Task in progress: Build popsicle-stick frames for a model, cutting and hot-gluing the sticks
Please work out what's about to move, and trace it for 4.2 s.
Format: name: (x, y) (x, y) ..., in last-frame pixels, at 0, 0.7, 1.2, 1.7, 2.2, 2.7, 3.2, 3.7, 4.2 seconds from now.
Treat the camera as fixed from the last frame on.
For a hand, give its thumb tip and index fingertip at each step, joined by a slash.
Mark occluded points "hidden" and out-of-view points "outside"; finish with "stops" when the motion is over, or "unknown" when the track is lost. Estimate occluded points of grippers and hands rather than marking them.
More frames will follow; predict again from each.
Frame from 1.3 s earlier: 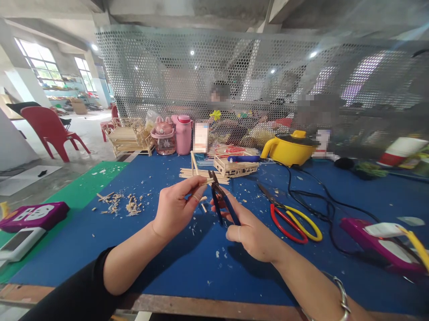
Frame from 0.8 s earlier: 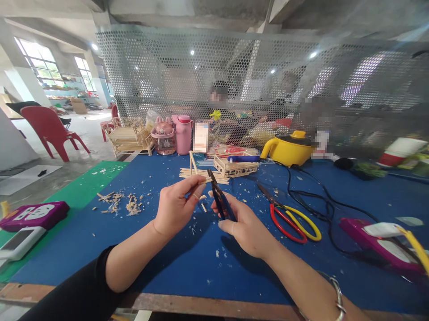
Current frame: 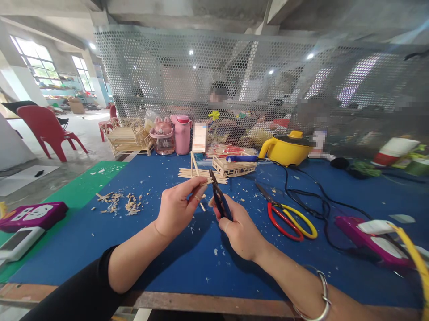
blue-handled cutting pliers: (219, 195) (234, 184) (233, 193) (220, 201) (219, 200) (219, 202) (221, 201) (249, 194) (243, 214)
rectangular wooden stick frame: (195, 169) (175, 164) (179, 177) (186, 182) stops
left hand: (204, 187)/(207, 181) (187, 182)/(198, 177) (203, 186)/(204, 177) (207, 185)/(209, 189) (207, 186)/(209, 195) (209, 187)/(212, 199) (208, 186)/(210, 194) (204, 180)/(208, 183) (206, 184)/(207, 191)
right hand: (221, 220)/(214, 211) (234, 204)/(227, 196) (236, 208)/(225, 200) (227, 218)/(218, 214) (226, 220)/(214, 210) (227, 226)/(217, 216) (233, 233)/(214, 218) (248, 204)/(247, 197) (243, 194)/(248, 194)

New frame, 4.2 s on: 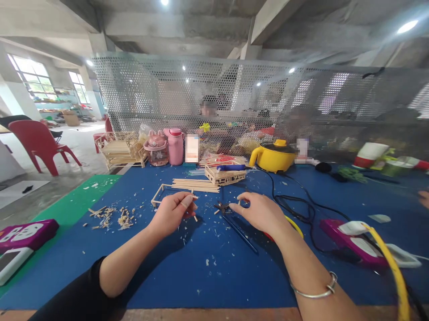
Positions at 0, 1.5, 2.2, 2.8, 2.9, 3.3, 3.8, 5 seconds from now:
blue-handled cutting pliers: (233, 221) (215, 190) (235, 211) (237, 210) (237, 210) (223, 198) (216, 189) (204, 178)
short wooden stick piece: (194, 197) (211, 211) (217, 223) (218, 221) (216, 221) (206, 209) (201, 202) (191, 195)
left hand: (195, 194)/(197, 201) (206, 204)/(205, 215) (217, 219)/(212, 227) (218, 218)/(212, 226) (217, 217)/(211, 226) (207, 208)/(202, 215) (201, 202)/(197, 209) (189, 193)/(185, 200)
right hand: (231, 202)/(237, 202) (221, 217)/(219, 215) (226, 202)/(224, 190) (225, 203)/(226, 194) (224, 201)/(226, 196) (233, 209)/(228, 200) (215, 205)/(217, 204) (220, 198)/(217, 186)

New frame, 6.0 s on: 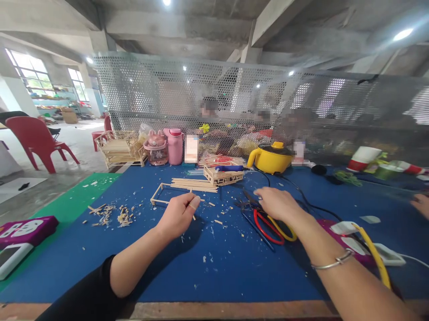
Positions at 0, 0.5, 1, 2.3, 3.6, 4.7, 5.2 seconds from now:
rectangular wooden stick frame: (171, 194) (171, 194) (171, 194) (198, 188) (200, 188) (194, 185) (194, 184)
left hand: (198, 197)/(194, 211) (199, 200)/(195, 213) (200, 200)/(198, 211) (203, 210)/(200, 211) (200, 207)/(201, 204) (197, 203)/(202, 197) (199, 204)/(203, 201)
right hand: (253, 199)/(247, 198) (201, 205)/(195, 203) (204, 202)/(202, 206) (206, 205)/(205, 213) (206, 205)/(204, 210) (203, 200)/(201, 204) (205, 198)/(201, 203)

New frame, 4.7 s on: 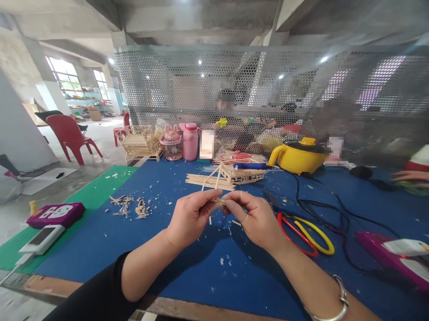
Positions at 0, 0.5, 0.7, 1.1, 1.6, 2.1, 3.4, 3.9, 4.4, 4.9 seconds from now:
rectangular wooden stick frame: (213, 182) (214, 181) (214, 182) (214, 182) (216, 182) (214, 181) (207, 180) (203, 175) (207, 174) (210, 179)
red and yellow scissors: (296, 228) (296, 228) (296, 228) (296, 228) (296, 228) (296, 228) (291, 226) (337, 247) (233, 235) (233, 241)
short wooden stick piece: (219, 202) (222, 200) (223, 199) (224, 200) (225, 201) (223, 199) (219, 197) (213, 190) (218, 192) (220, 196)
left hand: (216, 202)/(221, 196) (218, 203)/(222, 200) (217, 202)/(222, 199) (219, 203)/(222, 201) (218, 203)/(223, 200) (216, 202)/(221, 198) (214, 199)/(219, 195) (211, 191)/(213, 187) (214, 196)/(217, 191) (217, 199)/(221, 195)
right hand: (224, 200)/(220, 204) (225, 198)/(220, 202) (229, 195)/(220, 200) (227, 197)/(223, 202) (227, 196)/(225, 207) (231, 192)/(225, 205) (299, 233)/(288, 220) (321, 263)/(316, 235) (233, 233)/(218, 220) (233, 234)/(218, 224)

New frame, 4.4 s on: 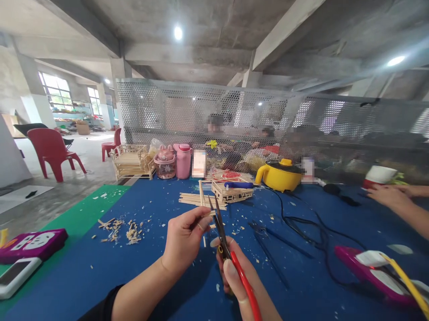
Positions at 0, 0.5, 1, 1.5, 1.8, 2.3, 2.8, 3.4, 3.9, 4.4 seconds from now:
rectangular wooden stick frame: (202, 197) (204, 201) (203, 201) (199, 199) (197, 197) (200, 200) (201, 201) (207, 205) (215, 207) (203, 198)
red and yellow scissors: (228, 255) (228, 260) (228, 261) (317, 286) (314, 277) stops
blue hot glue gun: (239, 185) (239, 185) (239, 185) (239, 185) (239, 185) (234, 184) (246, 172) (249, 203) (245, 208) (246, 216)
left hand: (208, 217)/(211, 212) (211, 221)/(214, 216) (210, 221)/(213, 216) (205, 216)/(208, 211) (203, 216)/(207, 212) (206, 218)/(211, 215) (208, 220)/(213, 216) (213, 226)/(215, 222) (217, 230)/(214, 210) (199, 213)/(198, 208)
right hand: (226, 255)/(212, 242) (227, 256)/(212, 246) (221, 256)/(212, 257) (311, 282)/(305, 273) (279, 243)/(270, 224) (239, 187)/(236, 185) (242, 176)/(240, 181) (233, 215)/(232, 211) (227, 218)/(229, 220) (238, 236)/(232, 223)

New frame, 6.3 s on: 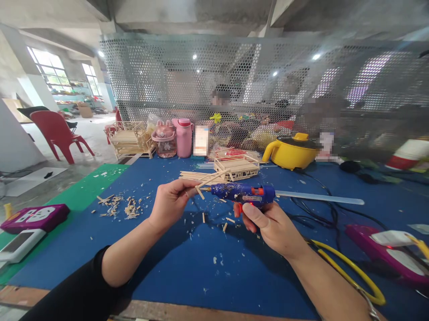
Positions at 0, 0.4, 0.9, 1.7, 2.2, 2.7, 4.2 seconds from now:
rectangular wooden stick frame: (206, 178) (206, 179) (207, 176) (206, 172) (208, 172) (208, 172) (198, 169)

